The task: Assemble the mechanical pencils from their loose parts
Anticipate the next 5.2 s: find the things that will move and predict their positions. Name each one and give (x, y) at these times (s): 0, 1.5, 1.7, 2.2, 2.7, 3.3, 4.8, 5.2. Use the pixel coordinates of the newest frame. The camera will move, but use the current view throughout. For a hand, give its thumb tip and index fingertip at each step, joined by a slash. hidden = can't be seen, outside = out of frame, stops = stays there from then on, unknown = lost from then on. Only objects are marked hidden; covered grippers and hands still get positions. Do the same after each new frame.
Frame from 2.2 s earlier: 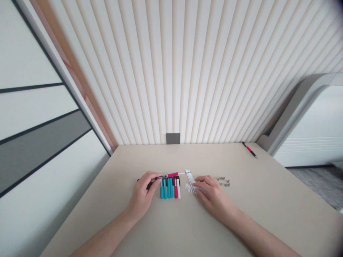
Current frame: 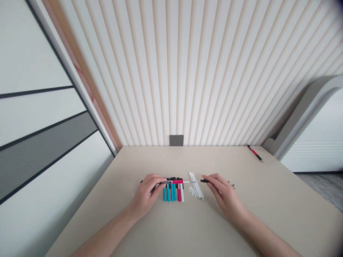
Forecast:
red pencil barrel with black clip end: (175, 182) (184, 193) (186, 196) (185, 196) (183, 190) (183, 190) (184, 195) (183, 192)
black pencil grip: (205, 181) (201, 194) (200, 197) (200, 197) (199, 191) (198, 190) (199, 196) (196, 193)
left hand: (163, 185)/(166, 181) (171, 197)/(176, 193) (172, 197)/(176, 194) (172, 197)/(177, 195) (170, 193)/(174, 190) (169, 193)/(173, 190) (171, 196)/(174, 195) (169, 194)/(173, 192)
right hand: (211, 185)/(202, 178) (203, 198)/(197, 189) (205, 195)/(198, 185) (200, 197)/(199, 204) (201, 195)/(197, 192) (203, 194)/(199, 189) (200, 199)/(197, 196) (206, 188)/(204, 195)

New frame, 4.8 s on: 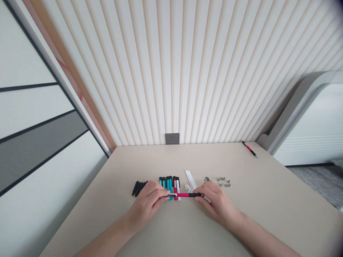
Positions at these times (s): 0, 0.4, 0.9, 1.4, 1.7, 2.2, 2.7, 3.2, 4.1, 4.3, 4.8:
red pencil barrel with black clip end: (180, 195) (179, 192) (174, 184) (175, 185) (175, 185) (175, 186) (179, 191) stops
black pencil grip: (195, 195) (192, 192) (187, 182) (188, 183) (188, 183) (188, 185) (192, 190) stops
silver cone tip: hidden hidden hidden hidden (215, 175) (199, 184) (199, 189) stops
left hand: (167, 196)/(170, 195) (165, 194)/(168, 192) (162, 189)/(165, 186) (162, 190)/(165, 186) (161, 190)/(165, 186) (161, 190)/(165, 186) (164, 194)/(168, 191) (165, 194)/(169, 192) (164, 193)/(167, 190) (164, 194)/(168, 192) (165, 194)/(166, 187)
right hand: (197, 198)/(193, 195) (202, 186)/(200, 193) (219, 174)/(219, 177) (220, 177)/(220, 181) (215, 173)/(214, 176) (203, 184)/(200, 185) (200, 186)/(197, 186) (201, 186)/(198, 195) (198, 193)/(195, 190) (199, 192)/(197, 198) (200, 194)/(197, 197)

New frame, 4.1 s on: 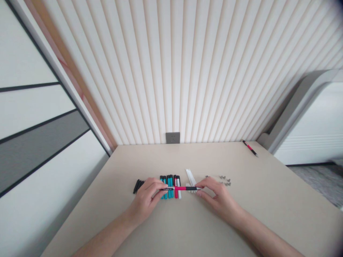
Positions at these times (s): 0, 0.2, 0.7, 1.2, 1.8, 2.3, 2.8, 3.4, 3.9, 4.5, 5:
red pencil barrel with black clip end: (178, 188) (179, 190) (178, 190) (179, 188) (182, 188) (184, 188) (184, 192) (183, 194) (185, 195) (183, 188) (238, 146)
black pencil grip: (191, 188) (192, 190) (191, 190) (192, 188) (196, 188) (197, 188) (197, 191) (197, 193) (198, 192) (197, 189) (248, 154)
left hand: (165, 191)/(168, 189) (165, 193)/(168, 191) (166, 192)/(167, 186) (164, 191)/(167, 187) (163, 188)/(167, 188) (162, 190)/(166, 185) (165, 193)/(167, 183) (161, 195)/(166, 182) (163, 199)/(169, 187) (166, 191)/(168, 188) (162, 192)/(168, 191)
right hand: (199, 192)/(195, 189) (199, 191)/(198, 197) (200, 193)/(197, 195) (200, 192)/(196, 190) (202, 191)/(198, 191) (202, 190)/(199, 190) (202, 193)/(197, 193) (201, 195)/(196, 195) (202, 194)/(197, 192) (201, 194)/(196, 189) (242, 155)/(240, 156)

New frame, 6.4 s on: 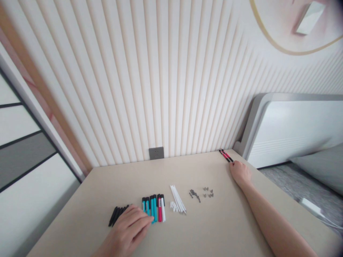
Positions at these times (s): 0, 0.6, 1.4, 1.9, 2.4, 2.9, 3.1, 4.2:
red pencil barrel with black clip end: (160, 209) (160, 209) (160, 209) (160, 209) (158, 213) (159, 233) (159, 214) (157, 216)
left hand: (146, 223)/(154, 222) (148, 222)/(156, 222) (143, 216)/(150, 207) (152, 232)/(155, 205) (151, 229)/(156, 204) (152, 226)/(157, 222) (152, 221)/(153, 216) (152, 220)/(153, 217)
right hand: (232, 163)/(233, 167) (232, 163)/(233, 166) (230, 163)/(232, 165) (173, 213)/(168, 194) (162, 226)/(153, 201) (168, 247)/(159, 225) (178, 216)/(169, 213) (173, 223)/(173, 227)

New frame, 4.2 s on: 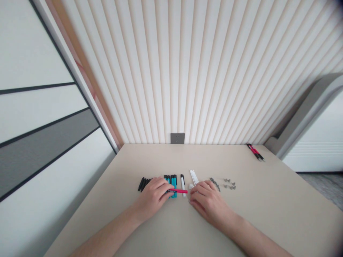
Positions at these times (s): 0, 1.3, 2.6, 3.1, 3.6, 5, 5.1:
red pencil barrel with black clip end: (178, 191) (180, 187) (177, 183) (180, 189) (179, 186) (185, 197) (182, 193)
small white plastic insert: (191, 190) (192, 187) (185, 166) (185, 166) (179, 166) (197, 190) hidden
left hand: (173, 193)/(174, 190) (171, 190)/(173, 188) (169, 186)/(170, 184) (172, 191)/(173, 189) (170, 189)/(171, 187) (174, 196)/(177, 196) (174, 194)/(175, 192)
right hand: (192, 200)/(192, 203) (197, 190)/(195, 189) (200, 191)/(193, 189) (194, 163)/(190, 162) (189, 163)/(188, 166) (195, 203)/(192, 192) (197, 199)/(194, 188)

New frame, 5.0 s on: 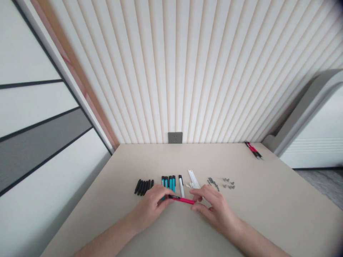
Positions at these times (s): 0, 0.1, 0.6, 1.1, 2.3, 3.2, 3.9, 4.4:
red pencil barrel with black clip end: (183, 200) (180, 195) (174, 185) (178, 192) (172, 180) (176, 191) (176, 193) (178, 194)
thin white refill tube: hidden hidden (196, 183) (200, 184) (193, 179) (193, 191) (193, 192) (197, 198)
left hand: (172, 200)/(175, 199) (171, 197)/(173, 195) (166, 188)/(166, 186) (168, 194)/(171, 192) (163, 184)/(164, 181) (166, 192)/(167, 190) (167, 194)/(168, 194) (168, 195)/(171, 194)
right hand: (194, 206)/(191, 195) (196, 202)/(193, 190) (204, 192)/(203, 195) (208, 190)/(206, 195) (211, 182)/(205, 181) (204, 192)/(198, 189) (203, 192)/(198, 190) (204, 189)/(196, 185)

